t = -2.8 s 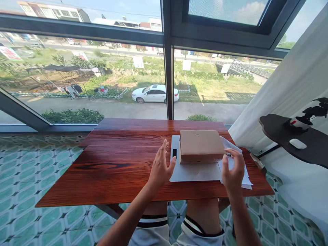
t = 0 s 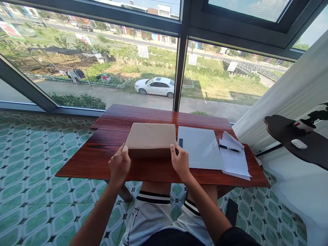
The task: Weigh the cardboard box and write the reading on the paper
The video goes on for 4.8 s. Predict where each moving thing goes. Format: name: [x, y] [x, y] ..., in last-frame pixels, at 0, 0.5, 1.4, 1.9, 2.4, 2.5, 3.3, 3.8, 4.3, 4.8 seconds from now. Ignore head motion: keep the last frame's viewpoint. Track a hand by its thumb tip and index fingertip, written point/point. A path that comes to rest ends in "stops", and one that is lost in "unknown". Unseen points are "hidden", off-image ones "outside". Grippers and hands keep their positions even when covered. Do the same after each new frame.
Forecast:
black pen: [230, 148] [230, 148] [230, 148] [230, 148] [230, 148] [230, 148] [241, 151] [241, 154] [240, 154] [237, 153]
left hand: [124, 149]/[128, 146] [125, 150]/[130, 148] [155, 149]/[153, 136] [239, 198]/[253, 198] [237, 195]/[245, 194] [237, 193]/[245, 192] [236, 188]/[242, 184] stops
right hand: [172, 145]/[172, 140] [172, 145]/[171, 140] [211, 141]/[207, 137] [238, 153]/[237, 149] [237, 157]/[236, 150] [236, 155]/[235, 148] [236, 147]/[238, 150] [228, 147]/[230, 152] [226, 148]/[228, 154] [225, 148]/[228, 155]

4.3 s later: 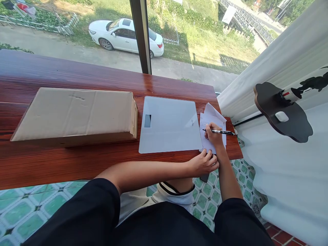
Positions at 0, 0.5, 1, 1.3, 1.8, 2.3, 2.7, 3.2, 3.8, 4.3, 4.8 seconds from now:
black pen: [220, 132] [218, 131] [218, 131] [219, 131] [219, 131] [220, 130] [225, 131] [219, 125] [210, 120] stops
left hand: [211, 166]/[216, 161] [212, 166]/[216, 161] [211, 165]/[215, 161] [211, 165]/[215, 161] [212, 166]/[215, 161] [212, 165]/[215, 161] [211, 165]/[216, 161] [211, 166]/[216, 161] [209, 166]/[214, 161] [191, 174]/[199, 169] [83, 160]/[86, 162]
right hand: [206, 124]/[208, 132] [205, 125]/[207, 132] [206, 125]/[208, 132] [205, 125]/[208, 132] [206, 125]/[208, 132] [207, 125]/[208, 132] [213, 123]/[212, 129] [222, 123]/[224, 120] [219, 125]/[219, 121] stops

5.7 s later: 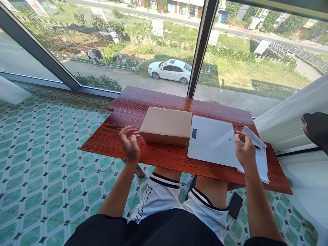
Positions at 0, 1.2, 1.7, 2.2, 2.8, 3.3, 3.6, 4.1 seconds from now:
brown cardboard box: [167, 126] [166, 125] [167, 123] [188, 120] [221, 126] [224, 129] stops
left hand: [133, 135]/[129, 127] [141, 127]/[143, 124] [140, 125]/[141, 122] unknown
right hand: [237, 137]/[237, 133] [188, 133]/[184, 128] [192, 133]/[186, 129] [218, 133]/[209, 139] [254, 138]/[249, 147] [252, 140]/[251, 150] [251, 140]/[251, 150] [264, 143]/[253, 139]

